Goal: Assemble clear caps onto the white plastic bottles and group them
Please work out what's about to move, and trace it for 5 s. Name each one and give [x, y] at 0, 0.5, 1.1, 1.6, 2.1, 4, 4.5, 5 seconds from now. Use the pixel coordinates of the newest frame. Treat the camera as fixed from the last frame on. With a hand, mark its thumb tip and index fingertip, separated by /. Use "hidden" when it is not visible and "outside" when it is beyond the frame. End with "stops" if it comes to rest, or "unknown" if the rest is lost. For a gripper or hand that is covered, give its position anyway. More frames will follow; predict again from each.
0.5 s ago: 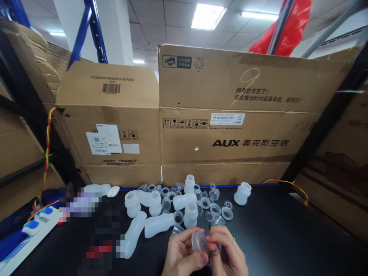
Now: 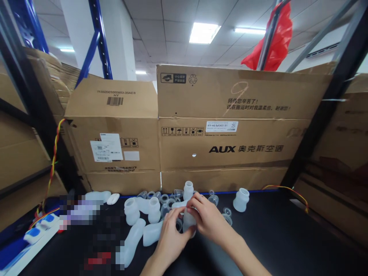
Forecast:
white plastic bottle: [189, 222] [192, 228] [190, 225] [192, 228] hidden hidden hidden [257, 201]
clear collar ring with teat: [189, 207] [194, 218] [193, 216] [195, 219] [198, 220] hidden hidden [261, 193]
left hand: [189, 225]/[188, 209] [188, 234]/[183, 208] [187, 232]/[182, 211] [191, 230]/[184, 215] unknown
right hand: [193, 207]/[188, 211] [190, 234]/[189, 204] [191, 227]/[193, 197] [194, 231]/[198, 194] [190, 223]/[196, 202] unknown

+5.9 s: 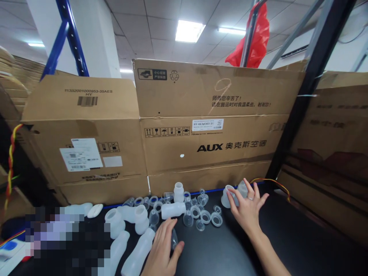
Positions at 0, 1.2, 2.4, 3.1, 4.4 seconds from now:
clear collar ring: [205, 217] [205, 217] [187, 248] stops
clear silicone teat: [200, 225] [186, 251] [187, 250] [185, 249] [186, 247]
left hand: [177, 242]/[177, 222] [183, 254]/[186, 248] [179, 258]/[185, 243] [185, 257]/[188, 241] [185, 256]/[189, 245]
right hand: [230, 193]/[228, 191] [202, 231]/[200, 221] [191, 257]/[181, 242] [190, 250]/[186, 243] [197, 224]/[196, 219]

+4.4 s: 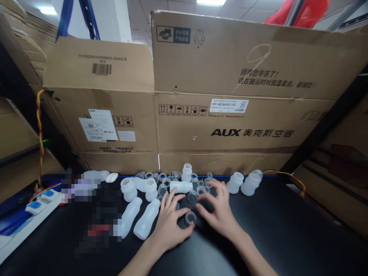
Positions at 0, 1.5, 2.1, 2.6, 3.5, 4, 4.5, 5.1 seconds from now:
white plastic bottle: [235, 182] [183, 220] [186, 220] [183, 220] [186, 241] [190, 228] [190, 225] [191, 231]
clear collar ring: [190, 219] [184, 213] [185, 212] [186, 213] [188, 229] [192, 219] [192, 215] [191, 220]
clear silicone teat: [190, 217] [184, 210] [186, 210] [186, 210] [188, 226] [192, 217] hidden hidden
clear dome cap: [192, 198] [192, 198] [192, 198] [192, 198] [194, 199] [195, 200] [194, 208] [192, 217]
left hand: [190, 224]/[194, 216] [181, 219]/[186, 207] [181, 214]/[173, 185] [186, 222]/[182, 205] [191, 242]/[198, 226] [194, 233]/[195, 218] [195, 230]/[194, 221] [200, 240]/[198, 227]
right hand: [203, 200]/[203, 196] [184, 227]/[193, 191] [187, 224]/[195, 189] [187, 227]/[192, 192] [195, 250]/[185, 203] [196, 203]/[194, 194] [199, 213]/[197, 202] [197, 223]/[191, 210]

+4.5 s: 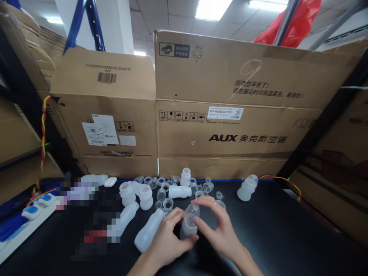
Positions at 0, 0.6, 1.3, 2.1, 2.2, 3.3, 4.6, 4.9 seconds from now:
white plastic bottle: [188, 228] [188, 235] [228, 189] [236, 191] stops
clear collar ring: [190, 220] [189, 226] [235, 184] hidden hidden [241, 185] stops
clear dome cap: [193, 212] [191, 221] [237, 181] [242, 182] stops
clear collar ring: [221, 205] [221, 205] [221, 205] [221, 205] [221, 205] [210, 205] [214, 212] [214, 212]
clear dome cap: hidden hidden hidden [185, 226] [186, 226] [186, 215] [181, 220] [182, 220]
black package with red label: [98, 228] [98, 228] [98, 228] [98, 228] [98, 228] [94, 234] [105, 207] [105, 207]
left hand: [193, 236]/[192, 226] [198, 245]/[196, 232] [177, 218]/[184, 207] [187, 233]/[188, 222] [187, 234]/[188, 221] [92, 246]/[76, 224] [183, 222]/[187, 209] [184, 222]/[188, 211]
right hand: [197, 217]/[196, 206] [195, 228]/[189, 215] [236, 183]/[242, 178] [234, 187]/[234, 185] [222, 192]/[221, 190] [201, 203]/[201, 197] [204, 209]/[200, 198] [215, 200]/[211, 191]

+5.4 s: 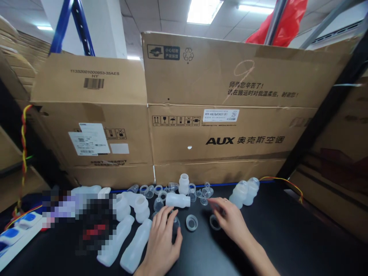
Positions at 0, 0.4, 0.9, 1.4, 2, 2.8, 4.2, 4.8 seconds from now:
white plastic bottle: [141, 209] [141, 209] [141, 209] [141, 209] [141, 209] [141, 209] [188, 244] [189, 242]
clear collar ring: [191, 222] [191, 222] [192, 222] [186, 239] [184, 260] [182, 256] [190, 235] [192, 234]
clear silicone teat: [217, 209] [205, 227] [183, 260] [183, 260] [183, 262] [181, 256] [191, 232] [192, 231]
clear dome cap: [175, 225] hidden hidden hidden hidden hidden [167, 227] [167, 227]
left hand: [174, 229]/[179, 213] [167, 237]/[182, 221] [172, 234]/[181, 227] [180, 234]/[181, 224] [179, 253]/[181, 252] [180, 242]/[182, 251] [197, 257]/[194, 231] [198, 255]/[196, 225]
right hand: [214, 209]/[206, 206] outside [194, 231]/[187, 206] [186, 253]/[187, 213] outside/[177, 231] [189, 273]/[176, 221] [193, 250]/[193, 203] [191, 246]/[193, 210]

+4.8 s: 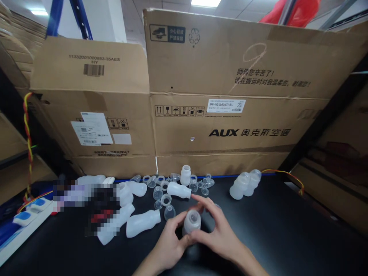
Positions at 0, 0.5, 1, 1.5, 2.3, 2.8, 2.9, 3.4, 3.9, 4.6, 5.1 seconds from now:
white plastic bottle: [191, 226] [188, 227] [224, 192] [229, 188] stops
clear collar ring: [193, 219] [192, 221] [227, 184] [231, 182] stops
clear silicone teat: [194, 217] [194, 219] [229, 181] [233, 179] stops
clear collar ring: [216, 211] [216, 211] [216, 211] [215, 211] [186, 215] [185, 215] [185, 217] [187, 219] [186, 219] [192, 222] [198, 207]
clear silicone teat: [205, 191] [205, 191] [205, 191] [205, 191] [204, 192] [198, 226] [197, 235] [191, 227] [186, 219] [192, 221] [199, 204]
clear dome cap: [170, 213] [170, 213] [172, 213] [185, 223] hidden hidden hidden hidden hidden hidden [172, 209]
left hand: [200, 238]/[198, 212] [194, 232]/[188, 212] [175, 213]/[177, 207] [183, 223]/[189, 215] [182, 221]/[191, 214] [181, 221]/[191, 216] [182, 223]/[192, 218] [186, 227]/[192, 216] [184, 222]/[187, 212] [192, 229]/[196, 217] [159, 215]/[156, 196]
right hand: [192, 229]/[194, 198] [196, 229]/[196, 196] [226, 184]/[236, 172] [214, 193]/[213, 191] [202, 196]/[200, 191] [191, 232]/[186, 234] [196, 230]/[192, 233] [194, 216]/[189, 212] [187, 218]/[185, 221] [198, 217]/[194, 223] [204, 200]/[202, 200]

